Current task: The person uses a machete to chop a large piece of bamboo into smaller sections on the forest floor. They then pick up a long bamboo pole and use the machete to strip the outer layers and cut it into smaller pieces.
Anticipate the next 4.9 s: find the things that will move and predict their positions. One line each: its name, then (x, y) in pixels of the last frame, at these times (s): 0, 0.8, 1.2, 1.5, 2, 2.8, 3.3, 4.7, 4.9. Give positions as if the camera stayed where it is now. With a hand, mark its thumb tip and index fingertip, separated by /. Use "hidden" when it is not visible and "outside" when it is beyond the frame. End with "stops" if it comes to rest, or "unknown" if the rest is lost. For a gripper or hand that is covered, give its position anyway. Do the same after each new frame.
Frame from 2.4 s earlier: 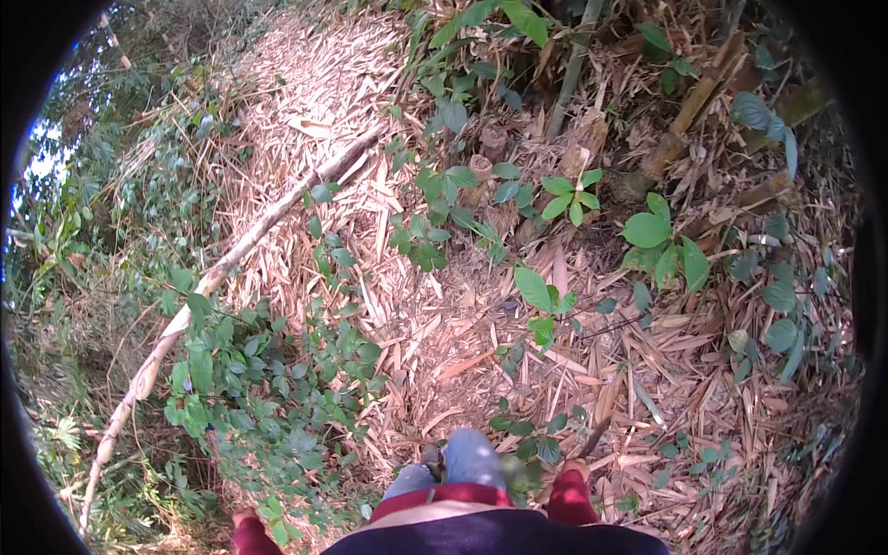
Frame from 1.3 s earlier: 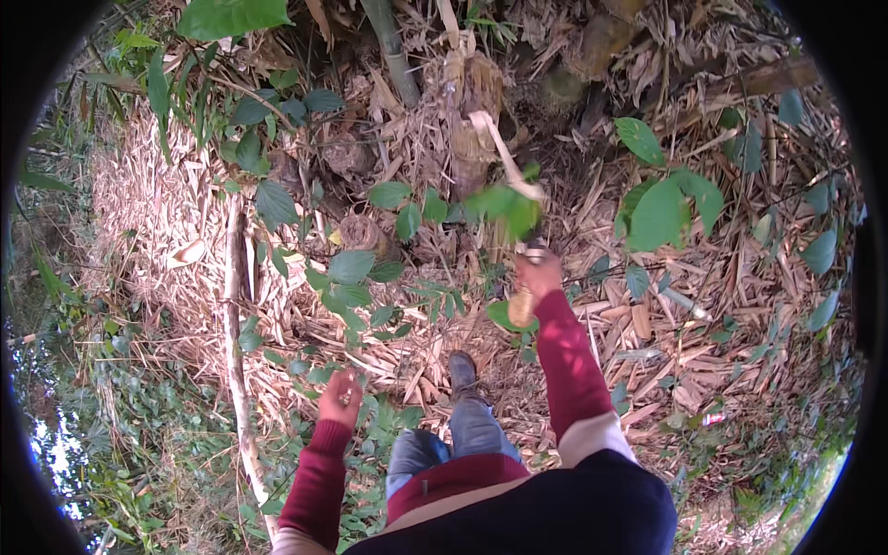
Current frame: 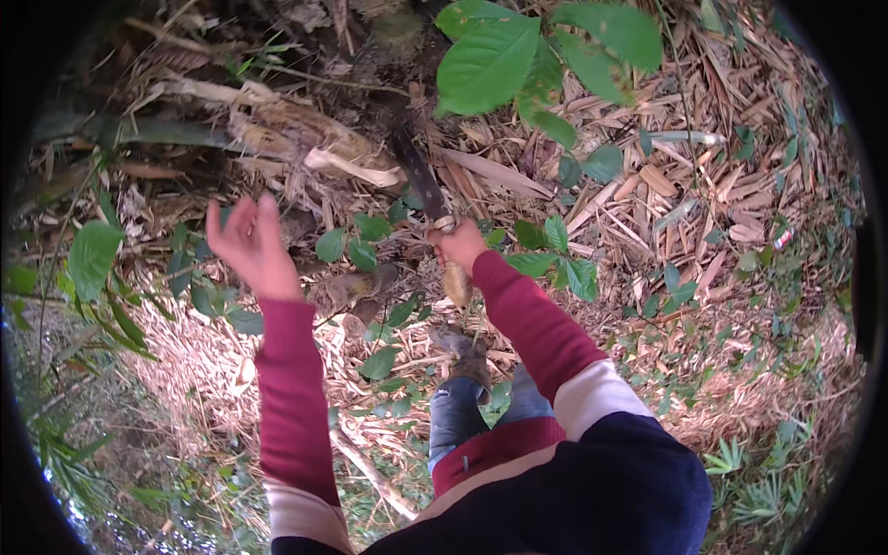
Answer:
machete with wooden handle: (434, 208) (409, 208) (554, 115) (419, 201) (413, 202) (449, 159) (410, 215) (436, 251) (535, 217)
left hand: (268, 200)/(217, 205) (236, 94)/(252, 88) (214, 102)/(261, 82) (203, 116)/(248, 92) (306, 347)/(280, 333) (394, 426)/(375, 426) (394, 425)/(373, 424) (400, 424)/(371, 424) (394, 431)/(367, 428)
right hand: (429, 235)/(435, 236) (399, 235)/(409, 230) (493, 143)/(501, 145) (408, 231)/(412, 233) (403, 235)/(404, 233) (443, 191)/(454, 193) (402, 239)/(406, 237) (421, 276)/(424, 273) (506, 222)/(501, 225)

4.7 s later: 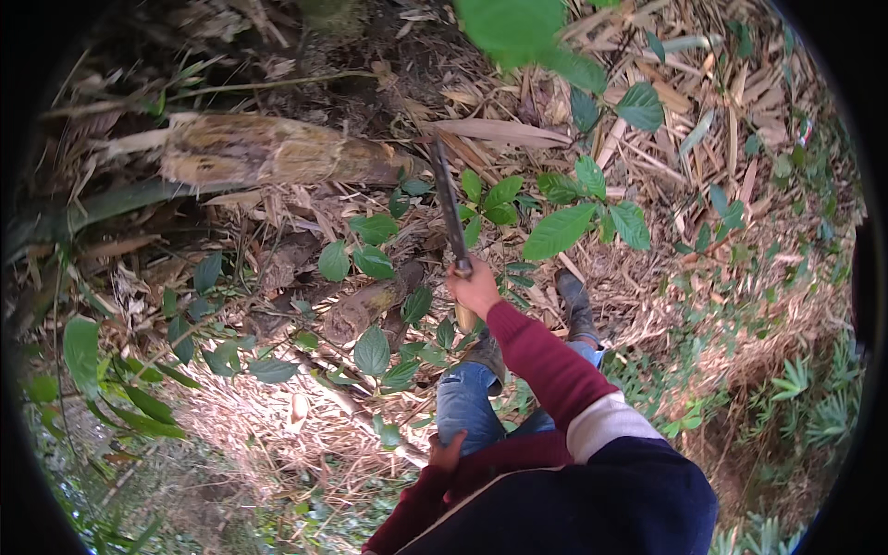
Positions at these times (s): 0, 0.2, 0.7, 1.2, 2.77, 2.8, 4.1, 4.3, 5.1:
machete with wooden handle: (455, 236) (558, 165) (507, 184) (432, 204) (450, 241) (458, 237) (418, 207) (440, 222) (411, 206)
left hand: (464, 431)/(434, 436) (459, 440)/(431, 442) (462, 435)/(429, 437) (462, 428)/(433, 435) (453, 439)/(422, 438) (454, 439)/(423, 437) (156, 223)/(155, 196) (153, 141)/(191, 101) (143, 112)/(190, 68)
right hand: (446, 268)/(449, 264) (526, 180)/(521, 185) (502, 210)/(506, 208) (436, 241)/(441, 236) (445, 256)/(443, 249) (457, 246)/(458, 238) (421, 246)/(422, 234) (443, 249)/(450, 238) (398, 239)/(404, 228)

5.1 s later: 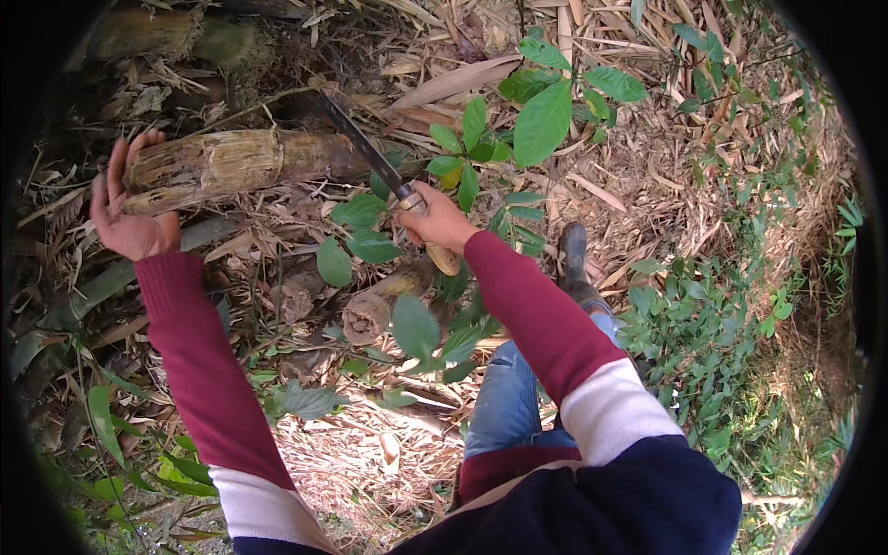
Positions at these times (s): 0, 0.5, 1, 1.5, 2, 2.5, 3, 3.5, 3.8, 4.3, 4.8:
machete with wooden handle: (397, 185) (423, 47) (396, 185) (448, 133) (395, 172) (441, 47) (362, 5) (372, 134) (407, 183) (388, 172) (418, 204)
left hand: (99, 185)/(127, 137) (96, 198)/(123, 147) (104, 183)/(126, 146) (106, 188)/(124, 160) (107, 197)/(122, 178) (102, 212)/(136, 173) (124, 208)/(147, 176) (125, 213)/(153, 179) (124, 218)/(148, 186) (122, 217)/(144, 185) (124, 207)/(149, 177)
right hand: (398, 221)/(401, 210) (391, 119)/(397, 113) (401, 230)/(405, 214) (424, 186)/(434, 164) (394, 176)/(401, 178) (422, 51)/(431, 46) (337, 31)/(350, 26) (401, 157)/(401, 159) (420, 211)/(420, 194) (403, 206)/(410, 186) (422, 232)/(423, 217)

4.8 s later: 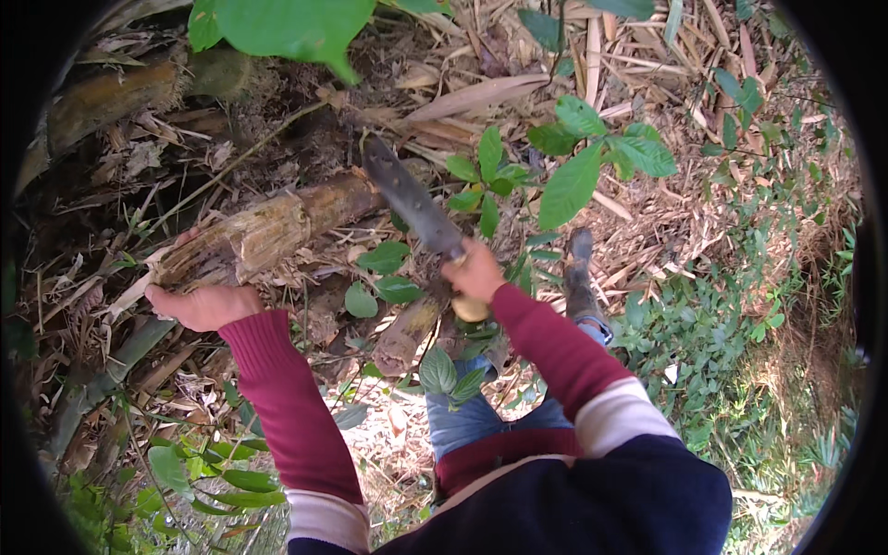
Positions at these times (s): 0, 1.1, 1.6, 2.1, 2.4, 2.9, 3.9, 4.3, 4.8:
machete with wooden handle: (437, 233) (405, 204) (427, 213) (434, 190) (470, 70) (426, 168) (465, 197) (405, 209) (401, 170)
left hand: (150, 289)/(166, 245) (155, 293)/(176, 234) (157, 295)/(175, 236) (157, 294)/(168, 240) (155, 293)/(170, 234) (338, 370)/(319, 359) (109, 297)/(124, 251) (264, 375)/(270, 349) (369, 328)/(369, 318)
right hand: (441, 262)/(441, 245) (430, 233)/(429, 222) (429, 244)/(434, 224) (430, 229)/(443, 218) (442, 94)/(453, 79) (431, 203)/(431, 186) (454, 222)/(456, 221) (402, 245)/(413, 240) (398, 209)/(413, 179)

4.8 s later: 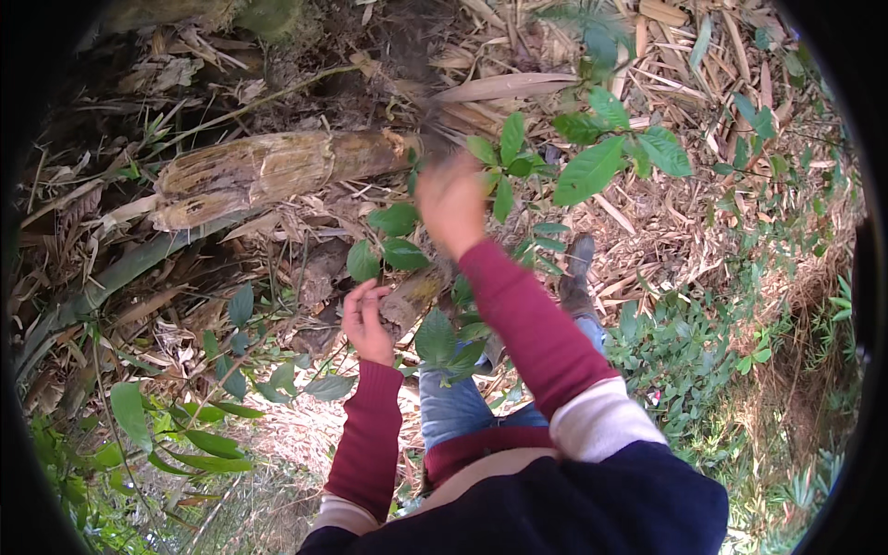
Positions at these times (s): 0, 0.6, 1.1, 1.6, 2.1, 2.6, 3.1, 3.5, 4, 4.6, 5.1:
machete with wooden handle: (430, 132) (437, 182) (423, 173) (426, 175) (419, 175) (454, 174) (418, 153) (421, 146) (421, 160) (435, 155) (422, 169)
left hand: (367, 293)/(369, 283) (125, 201)/(151, 154) (129, 189)/(143, 148) (140, 167)/(165, 144) (148, 169)/(169, 154) (146, 185)/(165, 172) (145, 195)/(170, 172) (144, 193)/(174, 166) (139, 199)/(160, 174) (143, 193)/(179, 154) (140, 181)/(172, 145)
right hand: (421, 169)/(440, 143) (434, 221)/(437, 206) (417, 189)/(435, 177) (421, 209)/(425, 203) (424, 206)/(436, 197) (453, 208)/(463, 189) (442, 183)/(440, 152) (424, 177)/(427, 158) (437, 188)/(444, 168) (432, 167)/(447, 146) (419, 209)/(421, 194)

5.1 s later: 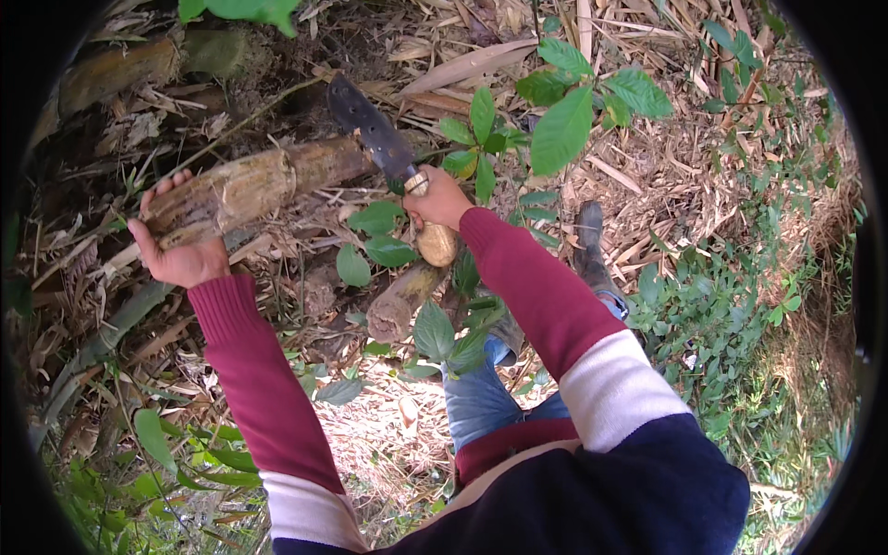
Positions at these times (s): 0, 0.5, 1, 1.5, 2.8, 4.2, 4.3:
machete with wooden handle: (400, 164) (423, 137) (441, 75) (423, 85) (443, 179) (381, 173) (383, 160)
left hand: (128, 230)/(150, 193) (129, 221)/(147, 184) (136, 227)/(153, 182) (141, 228)/(160, 178) (132, 208)/(138, 208) (116, 215)/(118, 221) (116, 215)/(118, 220)
right hand: (404, 204)/(404, 188) (407, 157)/(433, 131) (427, 76)/(453, 48) (421, 129)/(429, 124) (446, 219)/(460, 203) (395, 205)/(406, 188) (400, 199)/(410, 181)

